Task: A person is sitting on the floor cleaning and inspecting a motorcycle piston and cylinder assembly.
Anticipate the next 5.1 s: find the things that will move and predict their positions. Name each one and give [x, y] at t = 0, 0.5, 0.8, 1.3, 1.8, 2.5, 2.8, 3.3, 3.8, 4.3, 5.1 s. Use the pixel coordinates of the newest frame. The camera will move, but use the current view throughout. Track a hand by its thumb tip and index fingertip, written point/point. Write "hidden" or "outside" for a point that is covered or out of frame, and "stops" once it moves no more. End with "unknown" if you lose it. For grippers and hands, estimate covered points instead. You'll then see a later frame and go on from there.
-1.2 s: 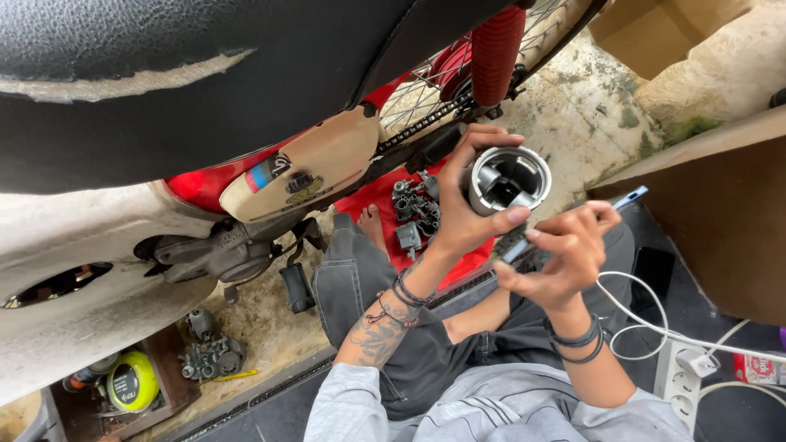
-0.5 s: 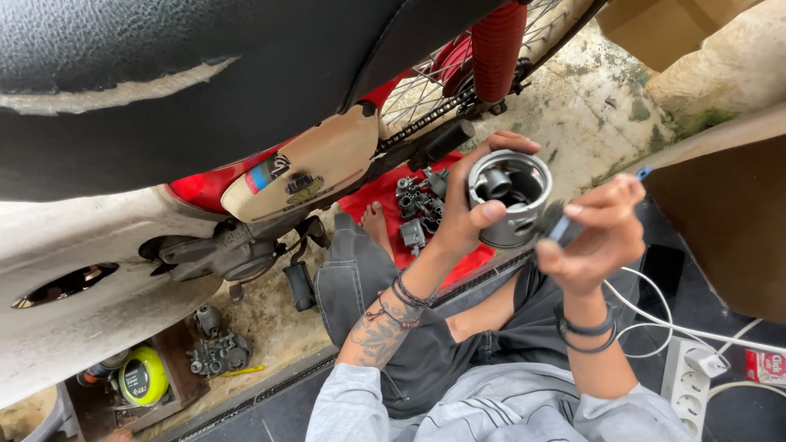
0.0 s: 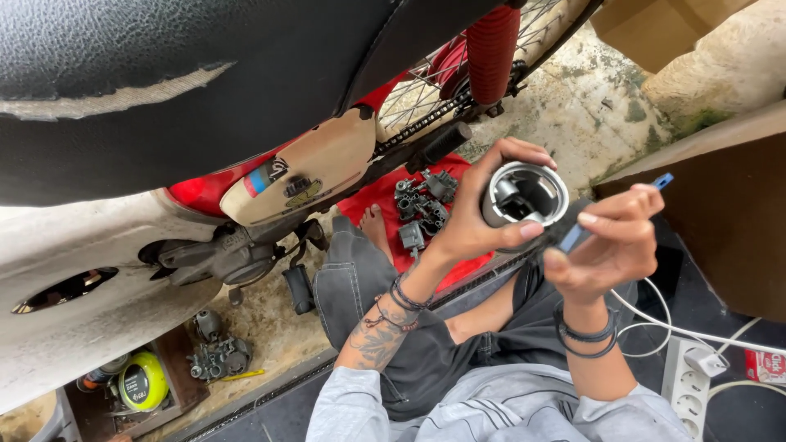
silver metal piston: [524, 201] [525, 201] [525, 202] [528, 206] [522, 204] [513, 199] [505, 184] [499, 181] [508, 187] [509, 194] [508, 184]
blue-handled wire brush: [612, 216] [612, 217] [611, 217] [633, 202] [623, 212] [597, 219] [592, 221] [596, 211] [606, 203] [615, 202] [611, 193]
left hand: [542, 229]/[543, 167] [530, 217]/[529, 165] [526, 218]/[531, 166] [526, 217]/[531, 166] [526, 220]/[531, 168] [523, 216]/[517, 164] [521, 203]/[509, 151] [525, 196]/[498, 127] [536, 214]/[520, 152] [518, 205]/[522, 157] [518, 182]/[519, 146]
right hand: [559, 249]/[595, 219] [553, 259]/[587, 220] [557, 256]/[583, 220] [556, 253]/[587, 216] [557, 255]/[585, 220] [526, 264]/[561, 233] [504, 252]/[546, 233] [504, 234]/[549, 219] [521, 233]/[559, 216] [526, 231]/[565, 214] [509, 223]/[555, 204]

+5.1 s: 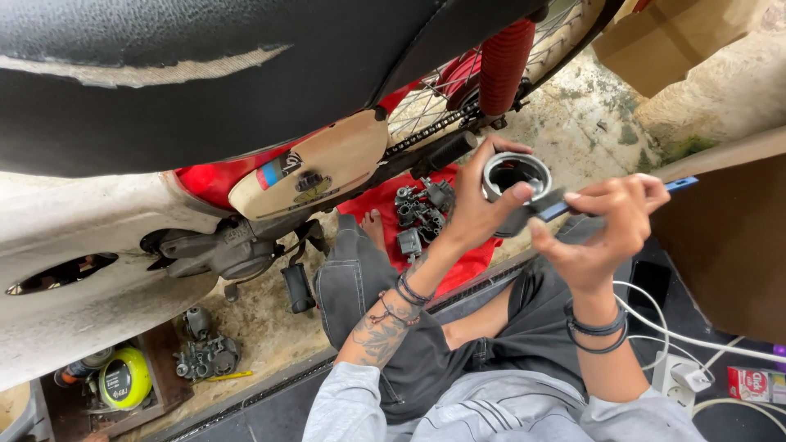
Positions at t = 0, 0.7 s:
silver metal piston: [516, 187] [502, 173]
blue-handled wire brush: [614, 199] [571, 214]
left hand: [526, 184]/[526, 152] [516, 166]/[509, 141]
right hand: [515, 224]/[559, 208] [510, 224]/[543, 218]

